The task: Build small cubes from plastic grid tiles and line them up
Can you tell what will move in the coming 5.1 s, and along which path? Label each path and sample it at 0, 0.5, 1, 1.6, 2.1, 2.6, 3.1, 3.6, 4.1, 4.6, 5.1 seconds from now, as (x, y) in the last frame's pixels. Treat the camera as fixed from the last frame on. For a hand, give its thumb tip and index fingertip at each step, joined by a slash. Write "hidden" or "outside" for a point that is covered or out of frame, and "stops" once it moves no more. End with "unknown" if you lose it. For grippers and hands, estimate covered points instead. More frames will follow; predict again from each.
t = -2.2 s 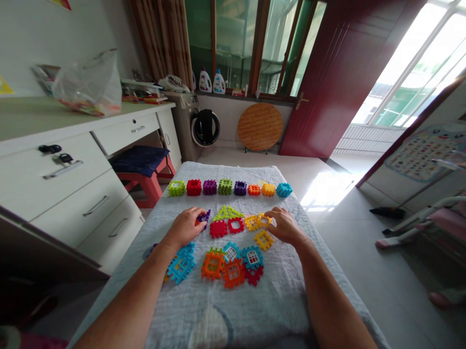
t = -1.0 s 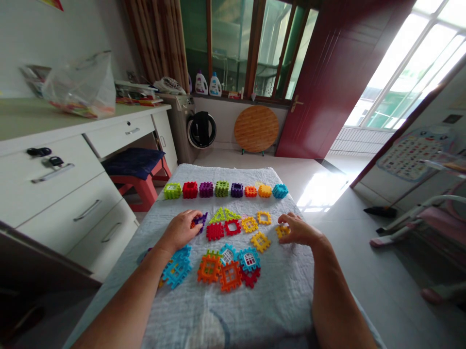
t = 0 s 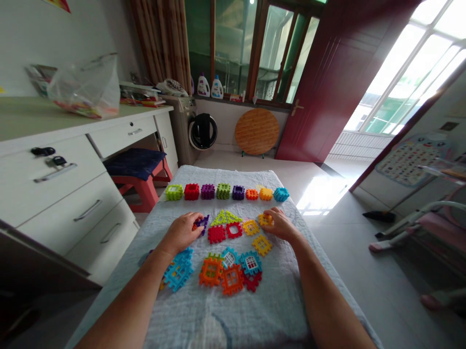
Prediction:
yellow square frame tile: (264, 222) (262, 222) (266, 191) (264, 193) (264, 194) hidden hidden hidden hidden hidden hidden
yellow square frame tile: (267, 220) (263, 220) (266, 189) stops
yellow square frame tile: (250, 228) (250, 228) (250, 228) (250, 228) (250, 228) (250, 228) (250, 228) (248, 223) (263, 223) (264, 236) (263, 241)
right hand: (263, 227)/(263, 216) (265, 230)/(262, 217) (267, 196)/(266, 186) (267, 199)/(264, 184) (268, 201)/(263, 190) (262, 220)/(256, 210) (267, 242)/(261, 236) (251, 225)/(250, 226) (263, 220)/(263, 212) (271, 244)/(259, 230) (269, 253)/(255, 239)

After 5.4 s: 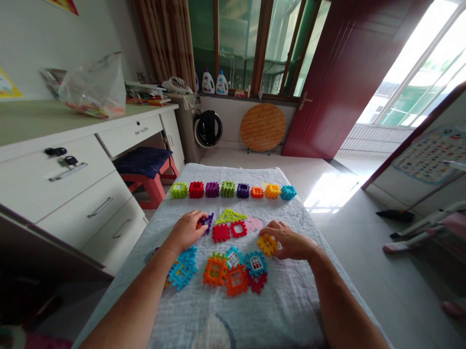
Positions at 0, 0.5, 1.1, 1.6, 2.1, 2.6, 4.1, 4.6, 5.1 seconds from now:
yellow square frame tile: (268, 242) (269, 241) (274, 187) stops
yellow square frame tile: (267, 245) (268, 243) (273, 189) (273, 190) hidden hidden hidden hidden hidden
red square frame tile: (239, 229) (239, 229) (239, 229) (239, 229) (239, 229) (254, 224) stops
solid red square tile: (221, 233) (221, 233) (221, 233) (221, 233) (221, 233) (221, 233) (255, 226) stops
left hand: (206, 226)/(209, 219) (205, 225)/(208, 220) (206, 225)/(208, 220) (205, 225)/(208, 220) (206, 228)/(209, 219) (201, 222)/(207, 219) (196, 238)/(198, 222) (196, 237)/(197, 220) (196, 226)/(195, 218)
right hand: (275, 254)/(260, 237) (274, 250)/(264, 234) (277, 190)/(275, 183) (277, 190)/(273, 178) (243, 237)/(236, 226) (257, 219)/(251, 217) (259, 229)/(258, 218) (257, 231)/(254, 218) (259, 247)/(252, 229)

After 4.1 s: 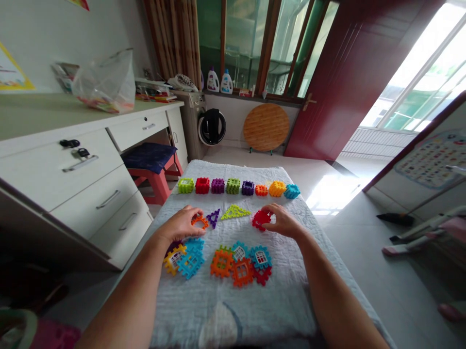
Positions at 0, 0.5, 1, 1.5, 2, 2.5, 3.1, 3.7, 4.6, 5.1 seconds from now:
red square frame tile: (263, 218) (261, 219) (262, 218) (261, 216) (259, 191) (214, 178) (200, 181) stops
solid red square tile: (260, 222) (259, 221) (261, 220) (260, 218) (259, 193) (214, 181) (201, 183) hidden hidden hidden
left hand: (203, 231)/(205, 216) (203, 231)/(204, 215) (204, 220)/(202, 213) (203, 221)/(202, 214) (203, 220)/(203, 214) (201, 221)/(202, 214) (199, 220)/(201, 213) (200, 226)/(201, 218) (198, 217)/(204, 212) (223, 283)/(232, 263)
right hand: (264, 225)/(263, 214) (262, 227)/(259, 215) (264, 242)/(258, 225) (257, 225)/(263, 215) (259, 200)/(259, 189) (212, 186)/(213, 173) (200, 187)/(201, 175) (250, 206)/(245, 197) (262, 220)/(259, 216) (263, 220)/(260, 216)

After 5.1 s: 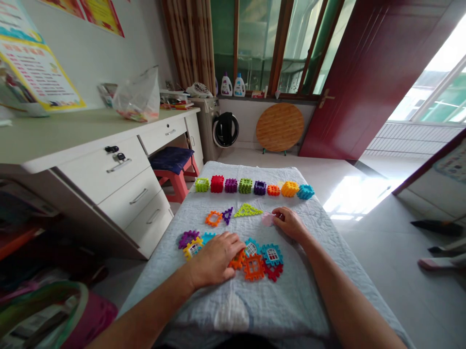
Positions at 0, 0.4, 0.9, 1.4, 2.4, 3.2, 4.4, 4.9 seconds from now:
orange square frame tile: (213, 218) (213, 218) (213, 218) (214, 217) (268, 223) (268, 224) (272, 188) hidden
orange window tile: (237, 259) (236, 257) (215, 216) (214, 216) (267, 222) (268, 223) (273, 187) (273, 187)
left hand: (235, 274)/(244, 256) (235, 273)/(242, 254) (210, 223)/(221, 213) (212, 224)/(218, 216) (221, 207)/(219, 198) (211, 207)/(209, 202) stops
right hand: (275, 219)/(272, 215) (275, 219)/(272, 215) (277, 217)/(273, 216) (277, 217)/(273, 216) (263, 228)/(263, 217) (264, 231)/(267, 216) (274, 192)/(272, 185) (273, 201)/(271, 190)

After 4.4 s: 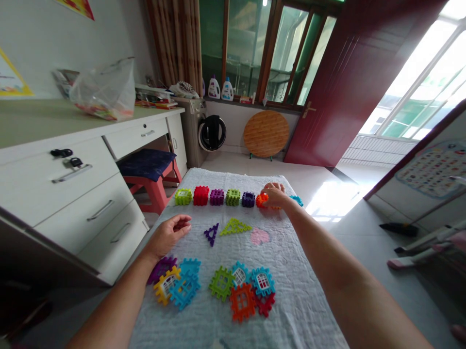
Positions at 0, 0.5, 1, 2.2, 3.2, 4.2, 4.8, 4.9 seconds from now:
orange window tile: (242, 302) (242, 302) (242, 302) (242, 286) (222, 282) (215, 282) stops
blue tile with white window: (262, 281) (262, 281) (261, 271) (255, 255) (257, 240) (255, 243) stops
dark red grid tile: (264, 303) (264, 303) (264, 303) (263, 282) (269, 254) hidden hidden hidden
light blue grid tile: (184, 290) (184, 290) (184, 290) (197, 269) (203, 250) (209, 257) (206, 252) (206, 251)
light blue grid tile: (190, 268) (190, 268) (190, 268) (203, 262) (212, 248) stops
left hand: (192, 226)/(191, 220) (193, 229)/(192, 221) (194, 230)/(193, 223) (205, 280)/(212, 250) (222, 288)/(237, 274) (214, 257)/(221, 251) (208, 251)/(214, 246) (209, 251)/(214, 246)
right hand: (263, 205)/(261, 196) (264, 216)/(261, 204) (261, 297)/(251, 264) (252, 259)/(244, 252) (275, 266)/(260, 248) (259, 237)/(253, 233) (257, 234)/(258, 237) (258, 237)/(255, 239)

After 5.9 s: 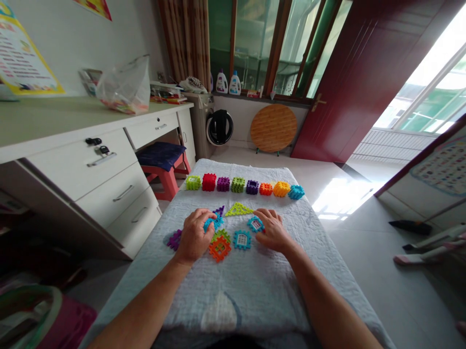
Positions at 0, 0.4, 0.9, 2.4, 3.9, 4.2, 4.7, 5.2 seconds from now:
blue tile with white window: (256, 224) (256, 224) (249, 225) (300, 189) stops
blue tile with white window: (242, 239) (242, 239) (242, 239) (297, 192) hidden hidden hidden hidden
light blue grid tile: (211, 224) (211, 225) (211, 224) (211, 224) (211, 224) (211, 225) (247, 225) (246, 225)
light blue grid tile: (219, 221) (219, 221) (219, 221) (219, 221) (219, 221) (219, 221) (206, 225) (211, 227)
left hand: (211, 223)/(217, 220) (210, 224)/(216, 219) (200, 219)/(211, 214) (197, 216)/(199, 212) (197, 221)/(197, 220) (198, 218)/(203, 215) (201, 220)/(202, 222) (213, 225)/(214, 220)
right hand: (257, 231)/(252, 215) (260, 233)/(251, 219) (249, 234)/(246, 218) (299, 198)/(297, 186) (236, 230)/(225, 225) (218, 229)/(209, 221) (252, 216)/(248, 217) (247, 218)/(242, 215)

